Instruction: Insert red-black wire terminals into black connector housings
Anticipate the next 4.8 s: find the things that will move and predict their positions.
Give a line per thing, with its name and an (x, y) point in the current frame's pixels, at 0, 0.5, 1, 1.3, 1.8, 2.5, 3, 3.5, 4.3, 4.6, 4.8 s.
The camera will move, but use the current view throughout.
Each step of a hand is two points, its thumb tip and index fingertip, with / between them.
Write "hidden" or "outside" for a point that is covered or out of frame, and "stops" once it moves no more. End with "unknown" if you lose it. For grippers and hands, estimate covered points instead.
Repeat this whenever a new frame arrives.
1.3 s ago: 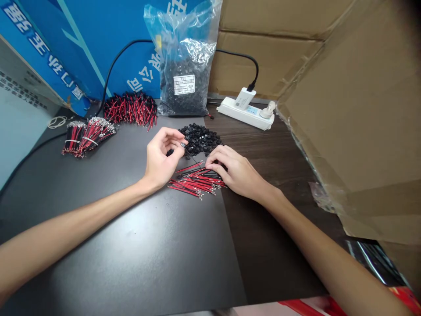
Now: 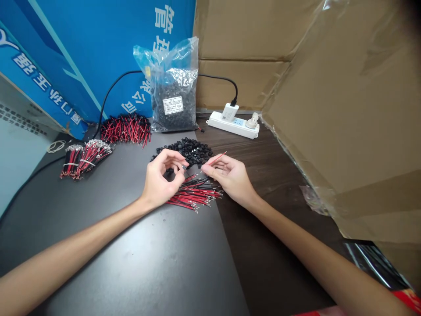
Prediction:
black connector housing: (184, 168) (191, 169) (194, 169) (195, 169) (195, 170) (196, 169) (196, 169) (195, 172) (186, 165) (177, 160) (174, 158)
red wire with metal terminal: (216, 159) (206, 171) (206, 171) (206, 170) (206, 169) (201, 167) (200, 168) (198, 170) (193, 168) (188, 164) (187, 161)
left hand: (186, 173)/(184, 162) (192, 176)/(190, 164) (195, 175)/(192, 166) (196, 175)/(193, 166) (196, 175)/(193, 167) (196, 172)/(195, 166) (194, 172)/(194, 167) (194, 174)/(193, 172) (188, 166)/(185, 159) (179, 159)/(173, 152) (174, 156)/(169, 151)
right hand: (200, 167)/(206, 168) (198, 174)/(203, 173) (197, 173)/(203, 170) (198, 172)/(203, 165) (198, 173)/(204, 166) (200, 169)/(201, 160) (199, 171)/(198, 161) (197, 174)/(199, 166) (196, 172)/(200, 165) (199, 167)/(203, 164) (201, 164)/(204, 162)

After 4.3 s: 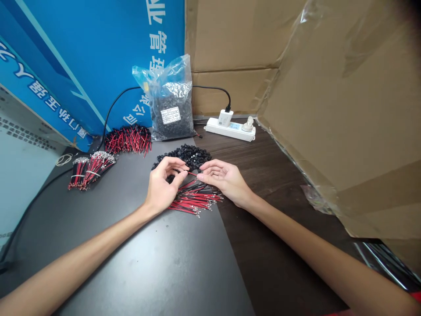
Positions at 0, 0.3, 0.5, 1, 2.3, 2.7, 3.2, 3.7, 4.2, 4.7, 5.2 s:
black connector housing: (186, 171) (178, 167) (174, 165) (176, 166) (184, 169) (180, 159) hidden hidden hidden hidden hidden
red wire with metal terminal: (193, 174) (188, 170) (187, 167) (187, 170) (192, 176) (190, 172) (132, 135) hidden hidden hidden hidden
black connector housing: hidden hidden hidden hidden hidden hidden hidden hidden hidden (158, 163) (177, 165)
left hand: (188, 172)/(184, 165) (179, 166)/(173, 159) (174, 163)/(170, 158) (177, 165)/(170, 158) (195, 175)/(185, 160) (189, 166)/(176, 155) (139, 129)/(132, 114) (158, 155)/(157, 156) (159, 166)/(159, 167) (155, 163)/(157, 163) (177, 169)/(181, 164)
right hand: (196, 177)/(200, 171) (198, 173)/(203, 169) (200, 170)/(203, 167) (198, 174)/(200, 176) (194, 181)/(194, 183) (193, 181)/(195, 187) (193, 183)/(194, 190) (193, 186)/(196, 192) (201, 176)/(197, 178) (196, 187)/(194, 189) (197, 179)/(198, 185)

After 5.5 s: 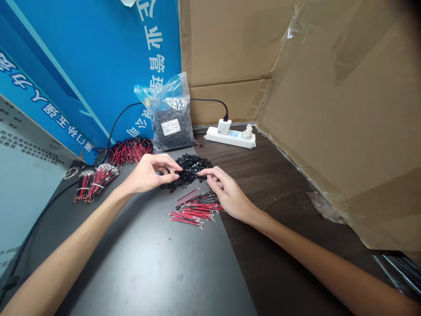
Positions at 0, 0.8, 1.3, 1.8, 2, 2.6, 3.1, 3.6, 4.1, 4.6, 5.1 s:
black connector housing: (180, 173) (194, 177) (197, 181) (197, 180) (198, 181) stops
black wire with metal terminal: (205, 176) (214, 173) (208, 179) (206, 180) (207, 180) (206, 181) (203, 182) (202, 181) (201, 183) stops
left hand: (181, 177)/(183, 172) (196, 181)/(191, 176) (199, 185)/(196, 180) (198, 184)/(196, 179) (199, 185)/(196, 181) (199, 185)/(196, 180) (200, 186)/(197, 182) (199, 186)/(197, 183) stops
right hand: (207, 177)/(198, 178) (202, 178)/(203, 177) (200, 183)/(199, 174) (199, 185)/(197, 177) (200, 184)/(197, 176) (200, 184)/(196, 178) (200, 183)/(198, 177) (200, 184)/(197, 175) stops

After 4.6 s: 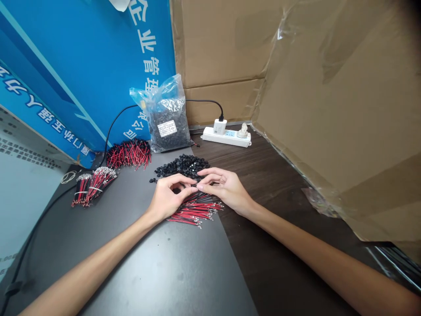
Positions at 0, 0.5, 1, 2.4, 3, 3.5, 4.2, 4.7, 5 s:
black connector housing: (195, 185) (195, 184) (173, 167) (176, 169) (176, 169) (176, 169) (182, 173) stops
red wire with metal terminal: hidden hidden hidden hidden (193, 190) (204, 184) (200, 175) (205, 177) (212, 180)
left hand: (198, 188)/(196, 186) (197, 187)/(195, 185) (174, 169)/(173, 167) (177, 171)/(176, 168) (177, 171)/(176, 168) (176, 171)/(176, 169) (183, 176)/(182, 174) (184, 178)/(183, 176) (186, 179)/(183, 174)
right hand: (197, 187)/(197, 175) (196, 187)/(194, 175) (198, 191)/(197, 193) (201, 189)/(201, 196) (200, 186)/(194, 191) (203, 174)/(198, 178) (200, 178)/(198, 172) (208, 168)/(205, 169) (205, 171)/(199, 170)

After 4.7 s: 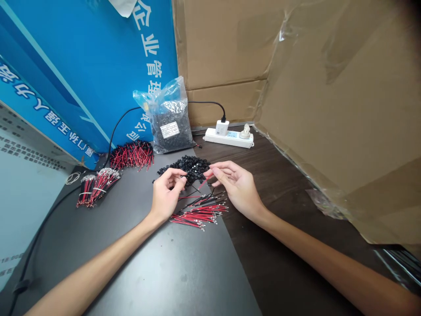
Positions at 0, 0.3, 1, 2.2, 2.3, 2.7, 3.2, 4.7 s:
black connector housing: (185, 176) (187, 177) (192, 180) (196, 181) (197, 181) (198, 183) stops
red wire with metal terminal: (208, 177) (215, 180) (207, 183) (207, 184) (207, 184) (207, 184) (207, 185) (202, 185)
left hand: (187, 178)/(186, 176) (189, 179)/(186, 175) (194, 183)/(191, 180) (198, 186)/(195, 181) (198, 186)/(197, 181) (198, 186)/(198, 182) (199, 188)/(198, 184) (201, 189)/(197, 186)
right hand: (211, 169)/(208, 169) (208, 172)/(202, 170) (199, 186)/(198, 183) (199, 187)/(201, 179) (199, 186)/(202, 179) (199, 186)/(202, 180) (199, 187)/(202, 181) (198, 186)/(201, 176)

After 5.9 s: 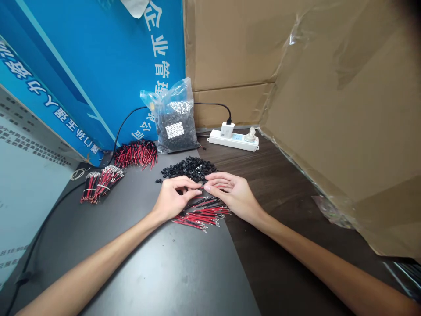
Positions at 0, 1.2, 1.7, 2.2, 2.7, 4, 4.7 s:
black connector housing: (200, 188) (199, 189) (199, 189) (200, 186) (191, 180) (151, 153) hidden
red wire with metal terminal: (204, 187) (203, 188) (202, 188) (202, 186) (198, 183) (151, 160) hidden
left hand: (202, 192)/(203, 190) (201, 193)/(201, 191) (200, 194)/(201, 192) (201, 189)/(201, 187) (193, 181)/(193, 181) (150, 152)/(153, 153) (161, 173)/(160, 173)
right hand: (203, 187)/(205, 179) (202, 188)/(203, 181) (200, 189)/(202, 183) (201, 186)/(202, 179) (203, 185)/(205, 179) (207, 182)/(208, 179) (205, 189)/(204, 189)

